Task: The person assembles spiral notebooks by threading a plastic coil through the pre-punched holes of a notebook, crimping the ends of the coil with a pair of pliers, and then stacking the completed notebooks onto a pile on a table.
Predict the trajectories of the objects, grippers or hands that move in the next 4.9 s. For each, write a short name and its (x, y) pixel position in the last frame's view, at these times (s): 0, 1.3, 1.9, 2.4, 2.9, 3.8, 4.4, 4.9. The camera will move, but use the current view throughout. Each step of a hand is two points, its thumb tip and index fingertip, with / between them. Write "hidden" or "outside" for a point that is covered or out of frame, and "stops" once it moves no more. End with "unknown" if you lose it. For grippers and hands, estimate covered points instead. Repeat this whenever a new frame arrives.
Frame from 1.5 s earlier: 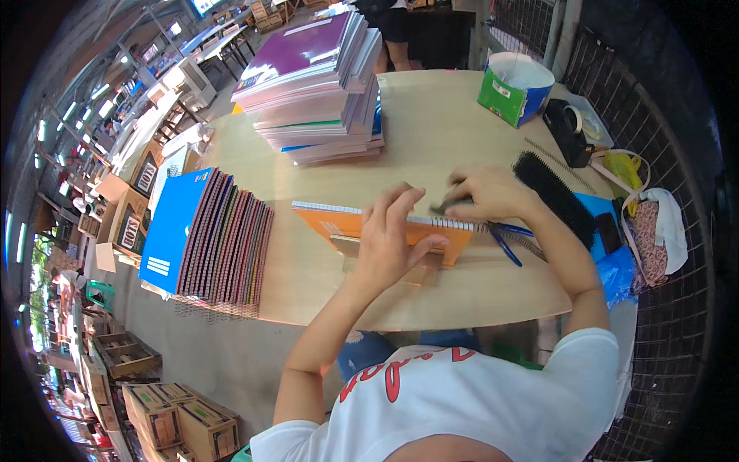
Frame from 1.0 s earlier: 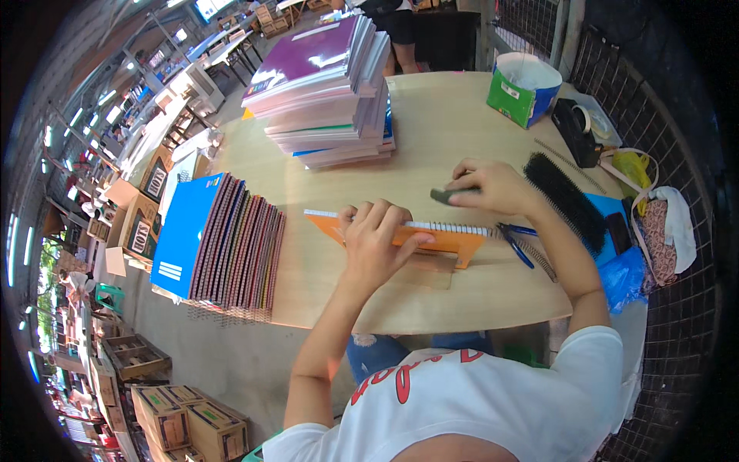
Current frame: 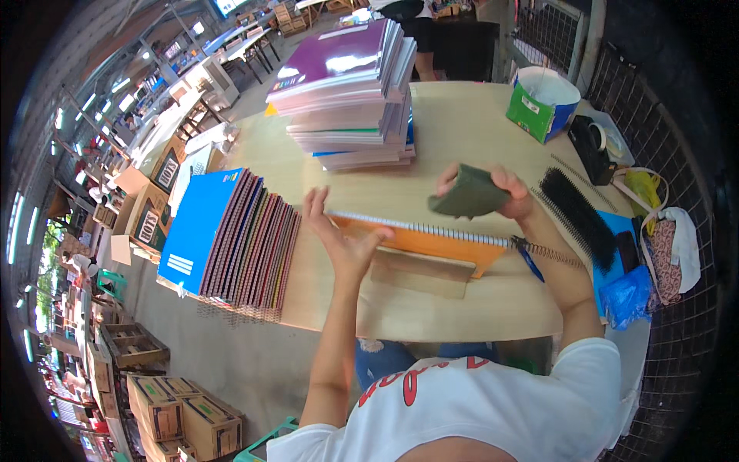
orange notebook: (418, 243) (438, 244) (433, 248) (435, 249) (436, 250) (433, 254) (431, 249) (105, 233)
dark green rubber pad: (468, 194) (406, 206) (388, 196) (431, 214) stops
blue-handled pliers: (529, 259) (529, 259) (529, 259) (529, 259) (468, 177) (346, 225) (532, 223) (527, 241)
black spiral coil: (485, 240) (462, 233) (451, 238) (449, 237) (451, 230) (451, 228) (450, 225) (174, 239)
left hand: (403, 226)/(345, 196) (401, 232)/(354, 202) (360, 225)/(339, 209) (360, 222)/(358, 216) (365, 219)/(359, 202) (368, 217)/(346, 190) (365, 221)/(364, 214) (139, 77)/(140, 65)
right hand: (465, 196)/(439, 194) (410, 205)/(413, 201) (386, 173)/(384, 203) (502, 235)/(508, 204) (476, 186)/(464, 149) (377, 209)/(383, 199) (527, 225)/(533, 211) (527, 245)/(536, 229)

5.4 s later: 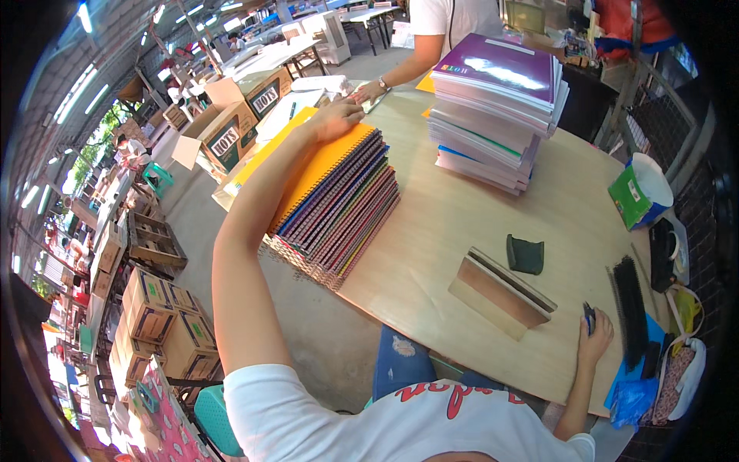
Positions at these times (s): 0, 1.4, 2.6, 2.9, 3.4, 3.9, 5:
purple notebook: (497, 65) (529, 71) (579, 141) (518, 193) (474, 210) (478, 214) (503, 262)
blue-handled pliers: (589, 316) (604, 326) stops
left hand: (368, 118)/(370, 117) (516, 107)/(536, 89) (516, 96)/(501, 59) (460, 218)/(455, 179) (430, 223)/(419, 198) (433, 233)/(423, 200) (513, 289)/(514, 254)
right hand: (587, 324)/(599, 313) (546, 325)/(569, 286) (630, 191)/(628, 166) (584, 238)/(584, 219) (538, 245)/(541, 214) (543, 249)/(545, 230) (529, 298)/(542, 278)

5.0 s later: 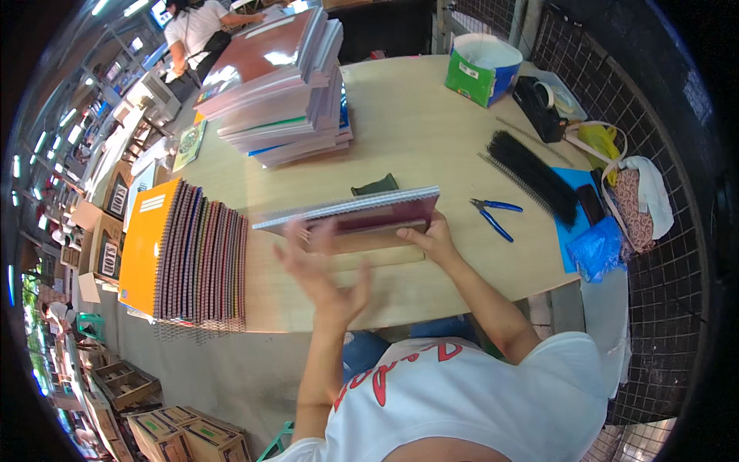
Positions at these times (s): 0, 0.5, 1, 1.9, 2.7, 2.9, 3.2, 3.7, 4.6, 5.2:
purple notebook: (358, 216) (340, 221) (339, 218) (335, 227) (337, 228) (336, 228) (339, 226) (342, 234) (346, 231) (351, 227)
dark green rubber pad: (375, 186) (375, 186) (375, 186) (375, 186) (375, 186) (375, 186) (375, 186) (366, 199) (471, 195) (469, 217)
black spiral coil: hidden (516, 183) (482, 174) (485, 210) (482, 201) (500, 199) (470, 213) (495, 229) (509, 227) (505, 262)
left hand: (359, 243)/(324, 216) (434, 201)/(417, 187) (426, 201)/(418, 196) (418, 217)/(421, 211) (420, 214)/(416, 206) (419, 211)/(418, 202) (438, 219)/(432, 208) (443, 242)/(432, 230) (410, 227)/(395, 219) (417, 228)/(405, 214)
right hand: (399, 234)/(403, 206) (484, 163)/(485, 153) (474, 175)/(469, 166) (450, 224)/(448, 208) (439, 213)/(441, 196) (430, 212)/(434, 194) (453, 256)/(448, 249) (377, 224)/(362, 193) (475, 198)/(450, 202) (500, 228)/(439, 206)

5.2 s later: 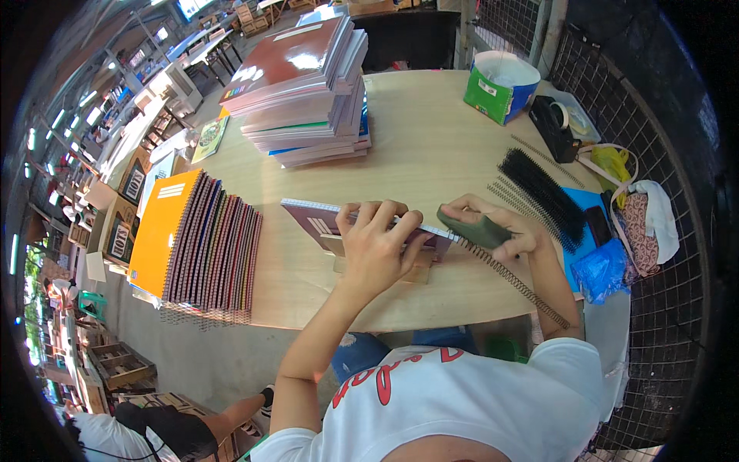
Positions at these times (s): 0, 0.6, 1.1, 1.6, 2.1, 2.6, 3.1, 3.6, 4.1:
purple notebook: (364, 231) (364, 233) (365, 229) (365, 232) (369, 235) (371, 230) (374, 231) (375, 233) (380, 230)
dark green rubber pad: (476, 228) (455, 209) (469, 183) (455, 182) (436, 181) (433, 184) (385, 201) (365, 215) (350, 195)
black spiral coil: (508, 275) (498, 244) (474, 225) (479, 232) (479, 239) (457, 226) (436, 221) (417, 237) (405, 224)
left hand: (427, 237)/(416, 223) (436, 241)/(414, 226) (434, 232)/(409, 190) (431, 236)/(409, 183) (394, 229)/(361, 195) (389, 230)/(351, 208) (387, 226)/(328, 181) (340, 223)/(298, 206) (345, 221)/(303, 203)
right hand: (505, 242)/(449, 217) (475, 216)/(447, 206) (498, 174)/(454, 183) (467, 189)/(439, 192) (458, 181)/(430, 186) (434, 201)/(415, 195) (393, 204)/(384, 197) (385, 197)/(377, 188) (358, 208)/(356, 191)

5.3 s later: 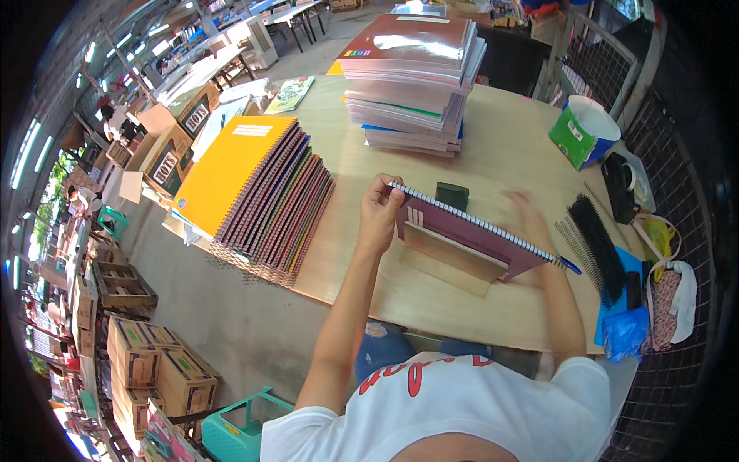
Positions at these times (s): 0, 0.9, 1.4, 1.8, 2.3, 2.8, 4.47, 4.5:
purple notebook: (471, 234) (479, 236) (476, 236) (493, 243) (264, 82) (246, 157) (243, 164) (243, 164)
reddish-brown notebook: (409, 39) (409, 39) (409, 39) (409, 39) (409, 39) (409, 39) (445, 37) (446, 36)
blue-handled pliers: (567, 264) (427, 176) (430, 179) (540, 207) (546, 246) (545, 246) (557, 248) (557, 248)
black spiral coil: (479, 223) (491, 219) (490, 211) (503, 222) (344, 182) (265, 168) hidden hidden
left hand: (408, 187)/(406, 182) (416, 187)/(410, 167) (420, 188)/(402, 159) (449, 198)/(447, 162) (203, 33)/(203, 36) (208, 147)/(210, 145) (438, 62)/(474, 49) (438, 60)/(474, 49)
right hand: (506, 231)/(516, 199) (452, 168)/(430, 147) (445, 184)/(442, 166) (535, 213)/(536, 202) (541, 254)/(549, 237) (541, 254)/(549, 237) (506, 255)/(520, 214) (507, 256)/(521, 215)

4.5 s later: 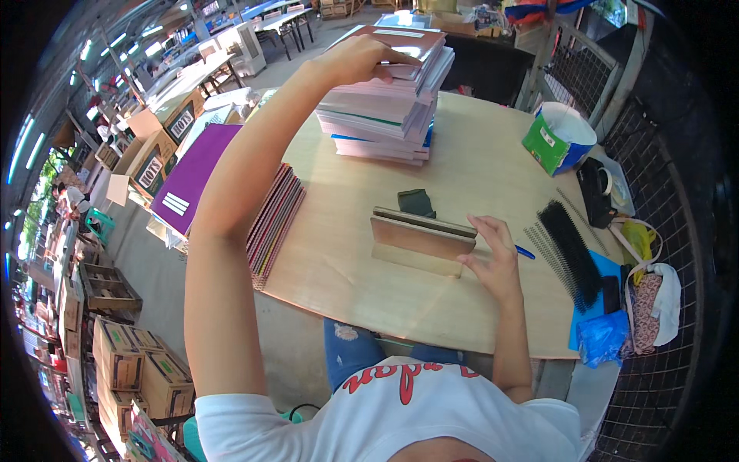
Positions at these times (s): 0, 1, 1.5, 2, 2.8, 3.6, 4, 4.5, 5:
reddish-brown notebook: (398, 49) (450, 83) (411, 229) (405, 250) (365, 184) (347, 183) (399, 207) (428, 220) (433, 225)
left hand: (387, 73)/(423, 59) (465, 69)/(438, 12) (359, 245)/(349, 216) (354, 265)/(343, 235) (341, 204)/(329, 185) (333, 205)/(319, 186) (362, 226)/(356, 197) (366, 234)/(352, 201) (441, 238)/(435, 193)
right hand: (461, 259)/(472, 218) (460, 74)/(472, 69) (466, 256)/(477, 230) (445, 274)/(446, 265) (417, 203)/(417, 192) (402, 200)/(399, 185) (448, 224)/(451, 208) (451, 254)/(469, 227) (450, 258)/(463, 223)

